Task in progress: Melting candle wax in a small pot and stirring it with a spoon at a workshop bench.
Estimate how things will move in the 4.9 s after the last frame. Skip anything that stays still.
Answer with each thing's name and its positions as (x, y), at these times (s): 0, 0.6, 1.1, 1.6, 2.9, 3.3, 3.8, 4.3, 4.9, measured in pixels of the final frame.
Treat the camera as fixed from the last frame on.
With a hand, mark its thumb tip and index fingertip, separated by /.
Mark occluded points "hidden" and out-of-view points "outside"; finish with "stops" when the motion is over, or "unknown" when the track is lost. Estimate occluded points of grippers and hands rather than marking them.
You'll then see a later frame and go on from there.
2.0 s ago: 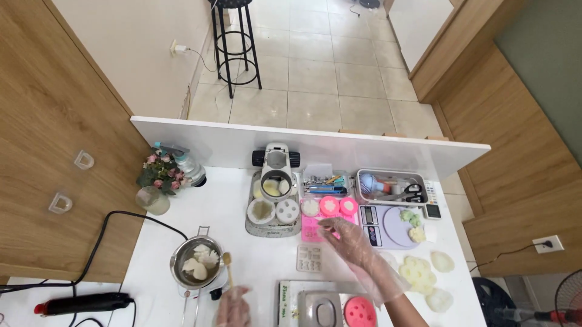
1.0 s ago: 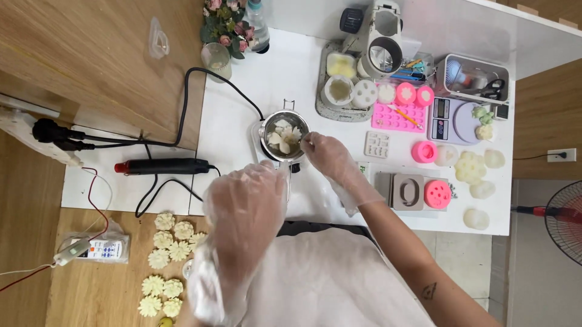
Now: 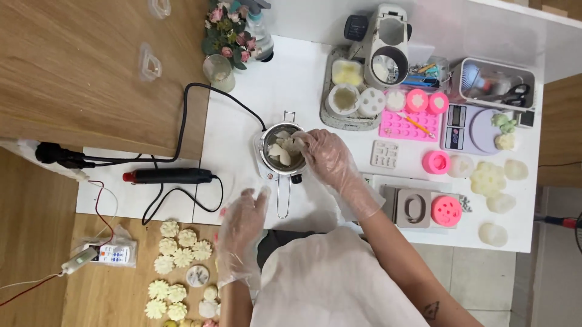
small gold spoon: hidden (295, 146) (289, 142) (295, 144) (279, 164) (288, 161) (302, 156) stops
left hand: (266, 186)/(256, 187) (273, 179)/(291, 190) (274, 180)/(290, 190) (275, 180)/(290, 190) (280, 181)/(292, 188) (281, 183)/(294, 190) stops
right hand: (303, 142)/(300, 131) (310, 140)/(304, 144) (298, 151)/(296, 145) (303, 151)/(302, 147) (288, 182)/(284, 170) (292, 182)/(287, 166) (312, 152)/(308, 152) (309, 156)/(307, 157) (313, 157)/(311, 156)

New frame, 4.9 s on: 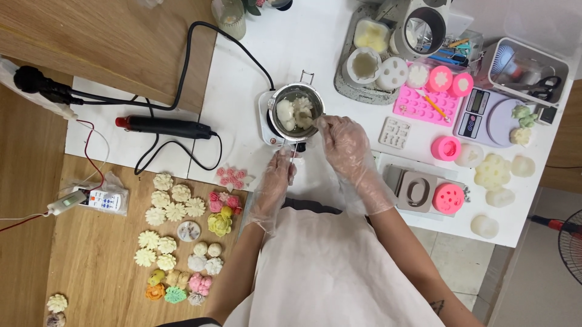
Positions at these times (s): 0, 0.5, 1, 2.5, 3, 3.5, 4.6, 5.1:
right hand: (324, 121)/(321, 121) (327, 117)/(322, 116) (327, 114)/(323, 119) (324, 113)/(321, 119) (323, 110)/(318, 117) (317, 111)/(316, 112) (324, 142)/(312, 125) (321, 128)/(321, 121)

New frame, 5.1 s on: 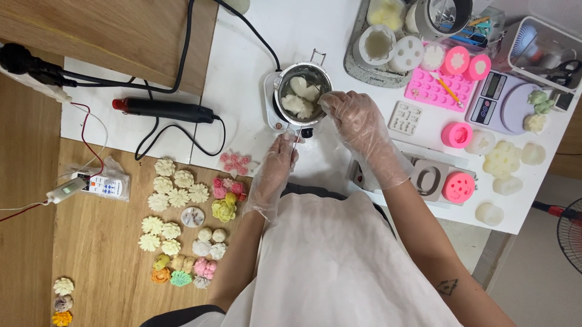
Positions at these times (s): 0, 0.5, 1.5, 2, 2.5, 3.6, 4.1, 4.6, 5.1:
small gold spoon: (318, 106) (318, 105) (324, 103) (322, 102) (322, 101) (325, 94) (321, 99) (321, 94) (314, 86)
left hand: (289, 133)/(303, 146) (289, 133)/(303, 145) (284, 133)/(296, 144) (280, 131)/(291, 139) stops
right hand: (328, 110)/(328, 102) (329, 105)/(328, 101) (333, 99)/(332, 98) (336, 92)/(331, 99) (333, 91)/(329, 99) (333, 86)/(330, 90) (334, 91)/(331, 94) (335, 85)/(328, 91) (324, 80)/(319, 83)

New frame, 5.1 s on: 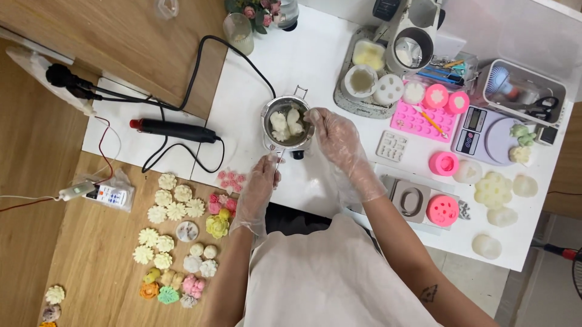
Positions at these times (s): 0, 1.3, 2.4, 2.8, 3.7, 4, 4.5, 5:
small gold spoon: (305, 119) (299, 107) (297, 117) (309, 112) (298, 143) (302, 136) stops
right hand: (313, 114)/(310, 117) (298, 92)/(302, 105) (298, 109)/(312, 121) (313, 96)/(315, 109) (303, 145)/(304, 140) (310, 146)/(308, 138) (310, 147)/(310, 139) (303, 146)/(306, 138)

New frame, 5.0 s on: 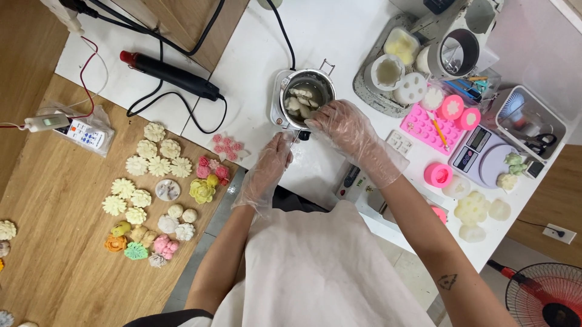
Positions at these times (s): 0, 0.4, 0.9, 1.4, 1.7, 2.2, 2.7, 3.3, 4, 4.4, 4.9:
small gold spoon: (314, 111) (318, 104) (323, 95) (325, 123) (321, 116) (323, 119) (323, 112) (326, 111) (329, 105) (334, 101) (330, 99)
left hand: (286, 137)/(296, 143) (286, 137)/(294, 142) (286, 137)/(295, 144) (288, 138)/(296, 147) (289, 137)/(296, 147) (288, 139)/(296, 147) (290, 139)/(298, 149) (292, 140)/(299, 149) (287, 143)/(291, 142) (282, 139)/(284, 131) (283, 136)/(288, 132)
right hand: (312, 126)/(316, 118) (318, 121)/(308, 114) (336, 84)/(331, 97) (337, 125)/(334, 127) (326, 116)/(333, 124) (327, 119)/(330, 127) (326, 114)/(335, 123) (333, 101)/(337, 114) (335, 100)/(340, 109) (346, 93)/(339, 110) (339, 95)/(338, 110)

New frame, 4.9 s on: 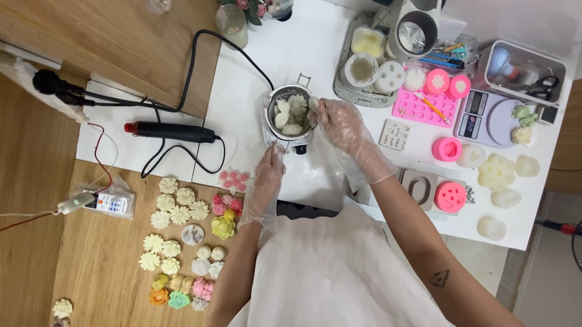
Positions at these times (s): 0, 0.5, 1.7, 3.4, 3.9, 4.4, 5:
small steel melting pot: (290, 112) (287, 110) (290, 110) (355, 149) stops
right hand: (314, 102)/(318, 115) (314, 104)/(313, 117) (329, 113)/(335, 113) (504, 170)/(496, 163) (417, 168)/(419, 156) (413, 157)/(413, 152) (458, 153)/(452, 142)

